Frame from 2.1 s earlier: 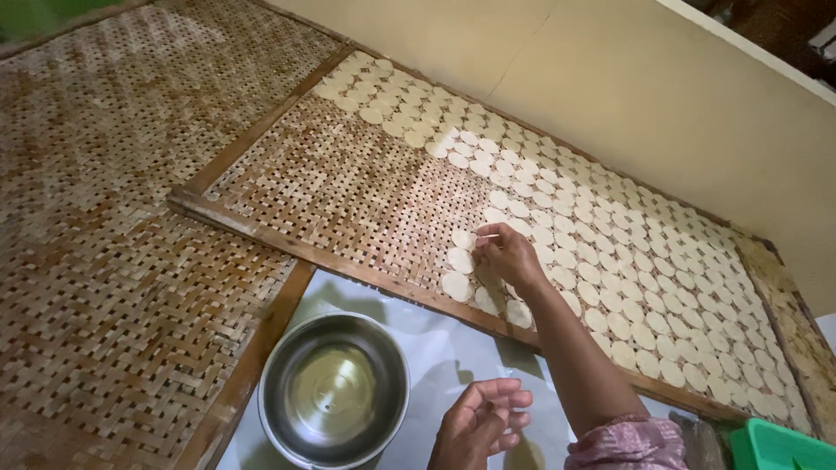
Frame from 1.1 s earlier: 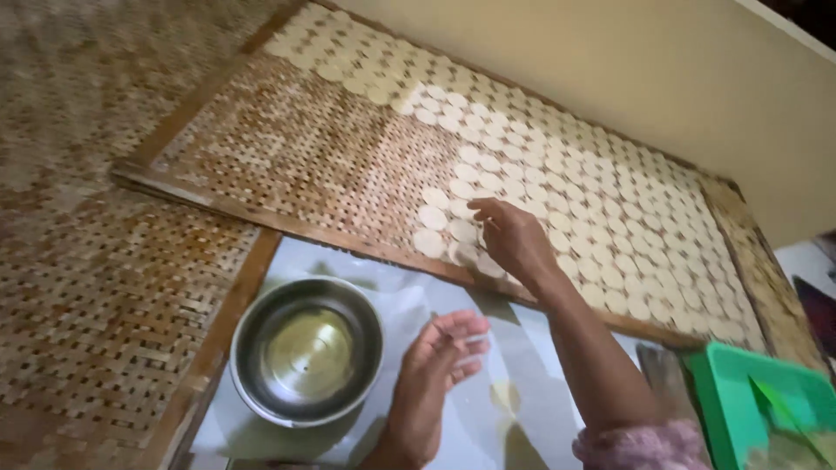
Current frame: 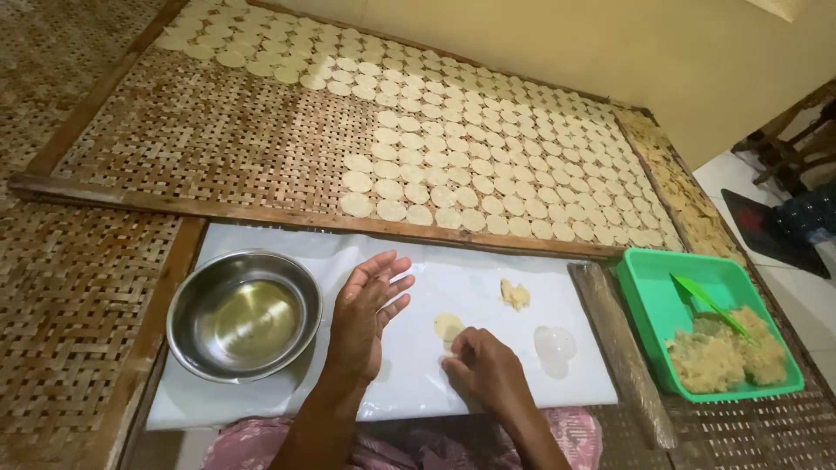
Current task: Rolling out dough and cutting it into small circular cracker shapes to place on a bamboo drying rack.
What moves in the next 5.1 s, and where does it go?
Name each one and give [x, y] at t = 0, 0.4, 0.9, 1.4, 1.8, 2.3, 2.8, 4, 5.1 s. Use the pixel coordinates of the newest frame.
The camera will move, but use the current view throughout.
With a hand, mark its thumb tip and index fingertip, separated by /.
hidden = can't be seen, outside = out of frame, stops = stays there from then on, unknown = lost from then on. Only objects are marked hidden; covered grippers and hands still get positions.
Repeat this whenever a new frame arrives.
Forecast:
thin dough circle: [459, 354] [458, 350] [464, 353] [490, 297] [400, 169] [352, 137] [362, 147] stops
left hand: [384, 280]/[390, 259] [384, 279]/[391, 258] [388, 281]/[392, 259] [390, 281]/[398, 263] [404, 296]/[412, 280] [416, 303]/[424, 290] [416, 304]/[425, 294] [411, 309]/[417, 288] [385, 286]/[391, 263]
right hand: [449, 363]/[461, 353] [456, 355]/[459, 335] [472, 355]/[470, 336] [504, 287]/[497, 276] [406, 156]/[402, 149] [368, 126]/[365, 119] [376, 142]/[373, 133] [386, 144]/[366, 132] [437, 334]/[441, 311]

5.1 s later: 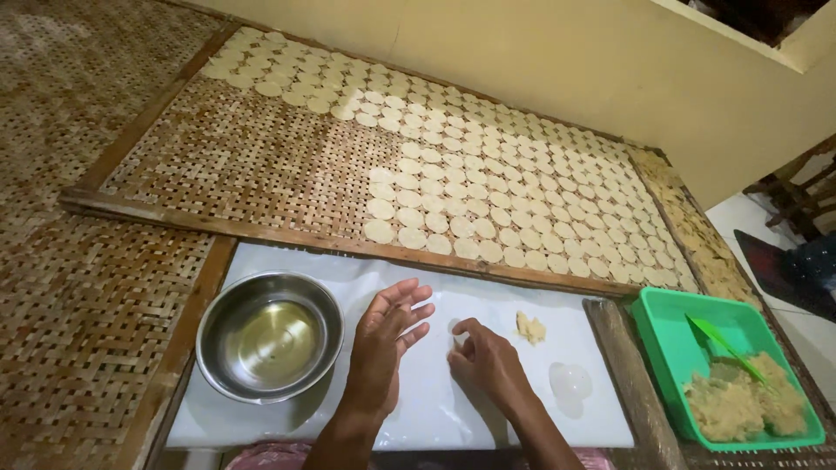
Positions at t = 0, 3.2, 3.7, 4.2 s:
right hand: [452, 356]/[457, 334] [393, 153]/[391, 145] [394, 155]/[384, 145] [410, 164]/[399, 155]

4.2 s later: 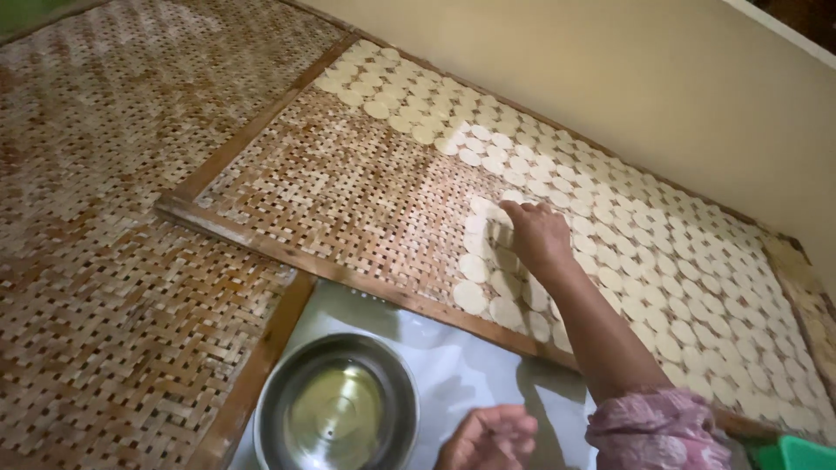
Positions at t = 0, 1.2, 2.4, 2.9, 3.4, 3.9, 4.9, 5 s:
left hand: [480, 429]/[511, 417] [551, 455]/[558, 421] [508, 428]/[512, 399] [475, 417]/[482, 392] [468, 411]/[475, 390] [465, 412]/[474, 388] [427, 407]/[434, 389] [433, 408]/[440, 389]
right hand: [515, 221]/[503, 207] outside/[590, 466] outside outside outside outside outside outside

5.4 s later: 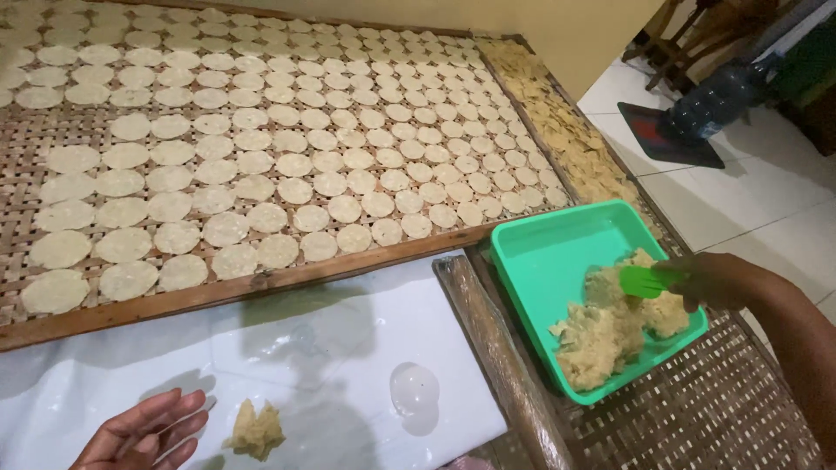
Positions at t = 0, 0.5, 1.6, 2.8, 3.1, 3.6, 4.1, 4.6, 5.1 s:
green plastic spatula: [645, 281] [641, 277] [635, 280] [650, 299] [645, 303] [638, 294] [637, 295] [635, 295] [628, 296]
left hand: [152, 430]/[173, 402] [148, 430]/[171, 399] [153, 440]/[170, 405] [145, 433]/[187, 398] [172, 433]/[190, 397] [179, 438]/[196, 398] [176, 424]/[194, 393] [142, 429]/[182, 396] [188, 441]/[207, 403]
right hand: [685, 302]/[657, 266] [658, 281]/[637, 268] [647, 294]/[626, 275] [666, 303]/[654, 286] [664, 311]/[649, 289] [643, 301]/[629, 296] [610, 322]/[607, 294] [668, 312]/[652, 300] [639, 302]/[625, 285]

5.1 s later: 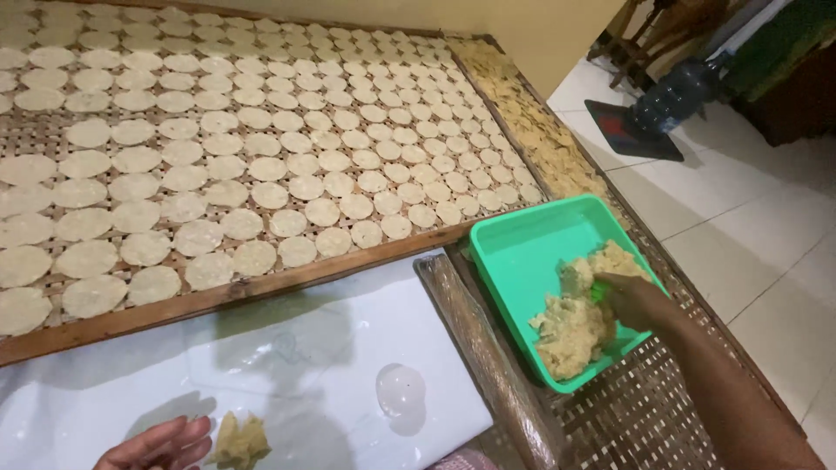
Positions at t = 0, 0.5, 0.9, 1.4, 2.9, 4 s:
green plastic spatula: [598, 291] [600, 289] [609, 283] [615, 307] [616, 283] [567, 257]
lump of dough: hidden hidden hidden hidden [579, 276] [537, 256]
left hand: [161, 464]/[180, 423] [163, 450]/[183, 416] [127, 450]/[174, 412] [154, 445]/[173, 415] [159, 452]/[178, 416] [161, 459]/[186, 417]
right hand: [608, 296]/[596, 280] [608, 295]/[595, 276] [617, 307]/[608, 268] [640, 314]/[615, 305] [642, 296]/[625, 270] [544, 270]/[558, 251]

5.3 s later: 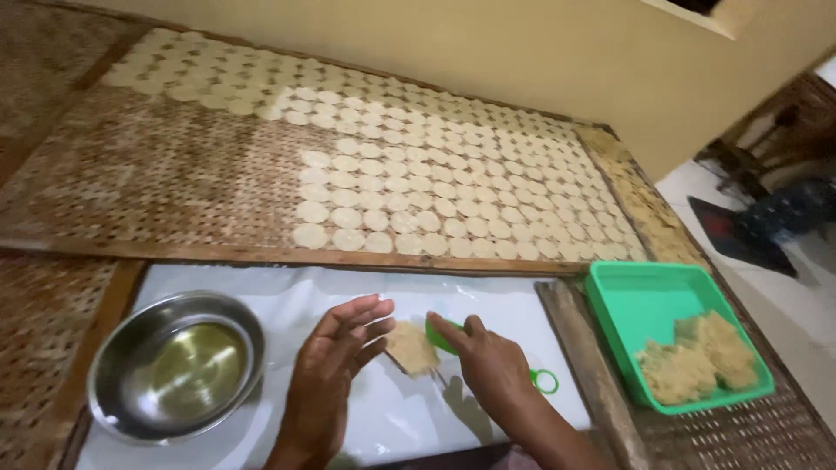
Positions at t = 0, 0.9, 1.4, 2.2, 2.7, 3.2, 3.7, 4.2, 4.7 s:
green plastic spatula: [452, 338] [662, 335] stops
lump of dough: [411, 347] [411, 347] [418, 341] [420, 327] stops
plastic-wrapped wooden rolling pin: [594, 372] [594, 372] [591, 353] [515, 358] [438, 342] [435, 336] [436, 341] [436, 354] [437, 370]
left hand: [360, 325]/[376, 303] [399, 359]/[390, 328] [419, 356]/[403, 331] [430, 317]/[430, 285] [418, 306]/[416, 252] [405, 316]/[407, 267] [403, 319]/[409, 271] [406, 341]/[398, 294] [404, 362]/[391, 318]
right hand: [471, 352]/[431, 315] [538, 370]/[532, 330] [567, 327]/[576, 303] [503, 385]/[494, 324] [439, 329]/[431, 300] [441, 315]/[431, 286] [442, 324]/[432, 288] [448, 341]/[439, 303] [453, 357]/[447, 319]

